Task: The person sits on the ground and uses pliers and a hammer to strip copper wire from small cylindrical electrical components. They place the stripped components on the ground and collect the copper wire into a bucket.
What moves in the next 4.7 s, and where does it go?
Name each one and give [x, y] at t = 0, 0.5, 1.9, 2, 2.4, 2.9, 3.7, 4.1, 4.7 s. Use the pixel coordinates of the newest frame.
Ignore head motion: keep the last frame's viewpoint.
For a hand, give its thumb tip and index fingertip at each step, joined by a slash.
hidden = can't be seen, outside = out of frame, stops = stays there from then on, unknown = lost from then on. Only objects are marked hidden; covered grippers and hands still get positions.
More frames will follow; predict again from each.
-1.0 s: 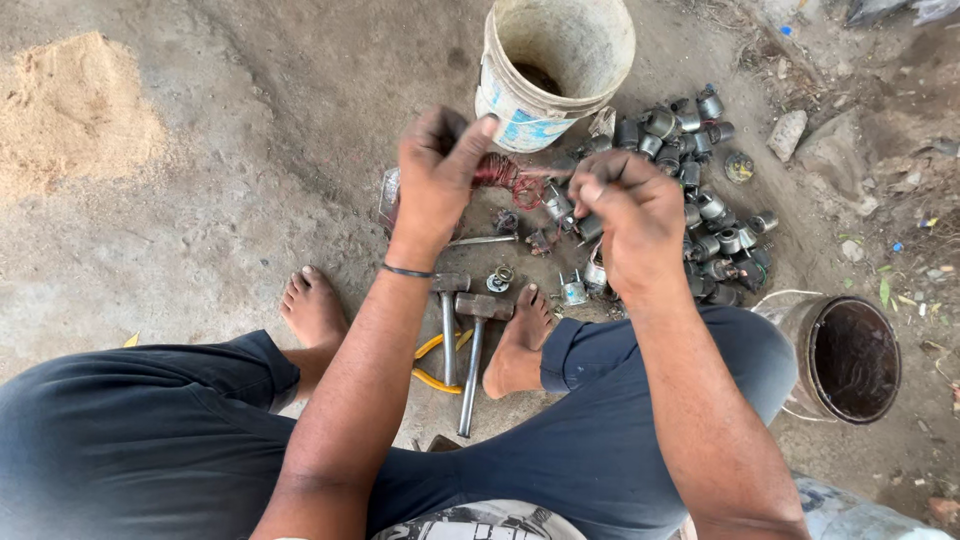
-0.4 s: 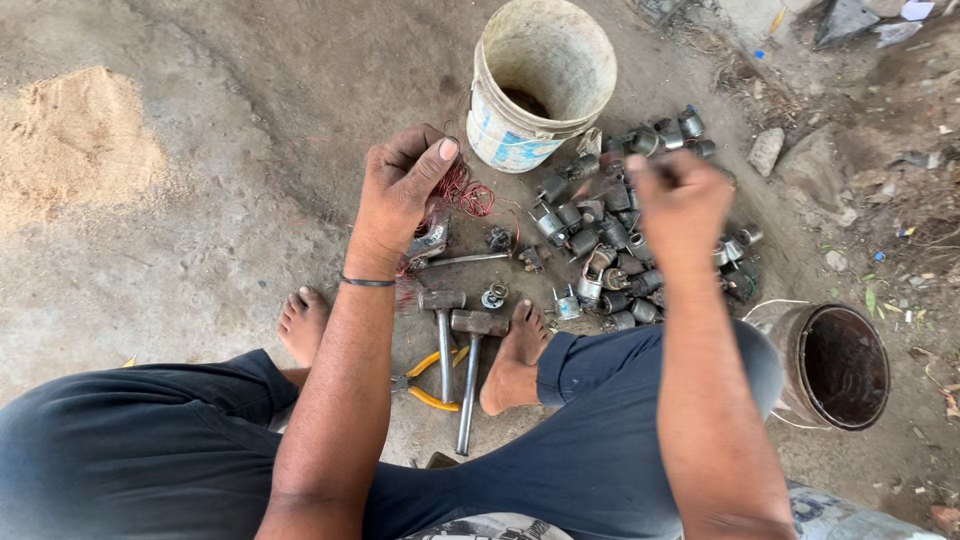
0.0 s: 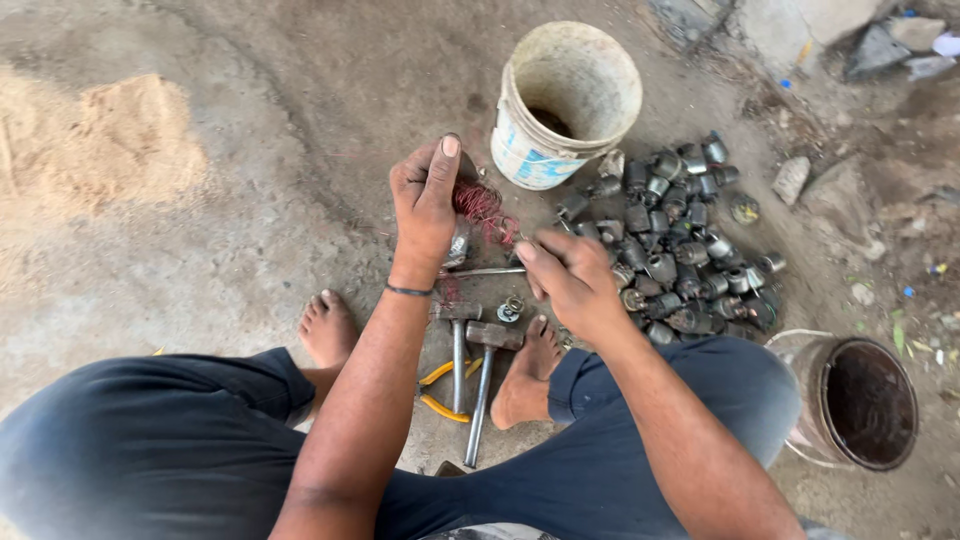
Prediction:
tangled red copper wire: [483, 207] [555, 225] [518, 267] [531, 267] [518, 192] [521, 228] [419, 350] [559, 262] [596, 254]
small metal coil core: [462, 168] hidden [440, 153] [468, 143] [491, 155] [474, 230] [311, 43] [445, 263] [470, 242]
left hand: [456, 146]/[460, 180] [563, 250]/[569, 218] [486, 114]/[484, 132] [506, 126]/[504, 140] [519, 183]/[485, 111] [476, 269]/[459, 237] outside [474, 276]/[435, 267] [517, 242]/[505, 232]
right hand: [519, 245]/[537, 278] [588, 226]/[587, 249] [516, 253]/[513, 222] [508, 271]/[497, 229] [519, 186]/[506, 186] [497, 251]/[503, 211] [424, 371]/[396, 320] [573, 265]/[573, 227] [621, 239]/[621, 214]

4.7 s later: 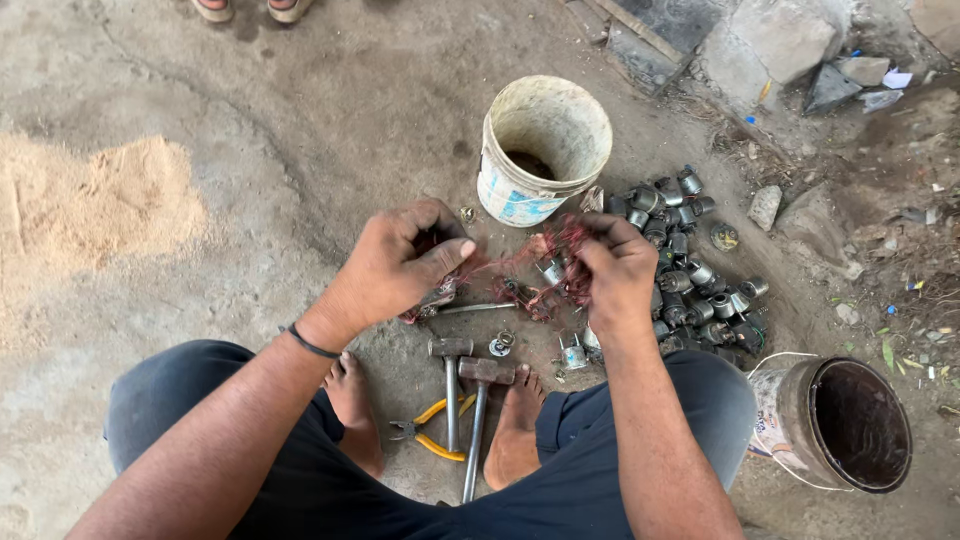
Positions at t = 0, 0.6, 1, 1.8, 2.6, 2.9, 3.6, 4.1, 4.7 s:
tangled red copper wire: [552, 255] [524, 258] [436, 300] [519, 315] [406, 166] [397, 181] [525, 298] [417, 207] [500, 322]
left hand: [470, 241]/[462, 235] [547, 315]/[522, 308] [427, 144]/[405, 153] [530, 279]/[509, 247] [414, 176]/[391, 114] [390, 140]/[381, 155] [494, 252]/[503, 234] [385, 178]/[385, 146] [474, 289]/[490, 286]
right hand: [581, 244]/[579, 222] [544, 253]/[525, 236] [439, 319]/[453, 301] [469, 336]/[466, 312] [440, 335]/[422, 305] [438, 348]/[424, 338] [452, 312]/[464, 259] [416, 339]/[406, 326] [500, 281]/[498, 264]

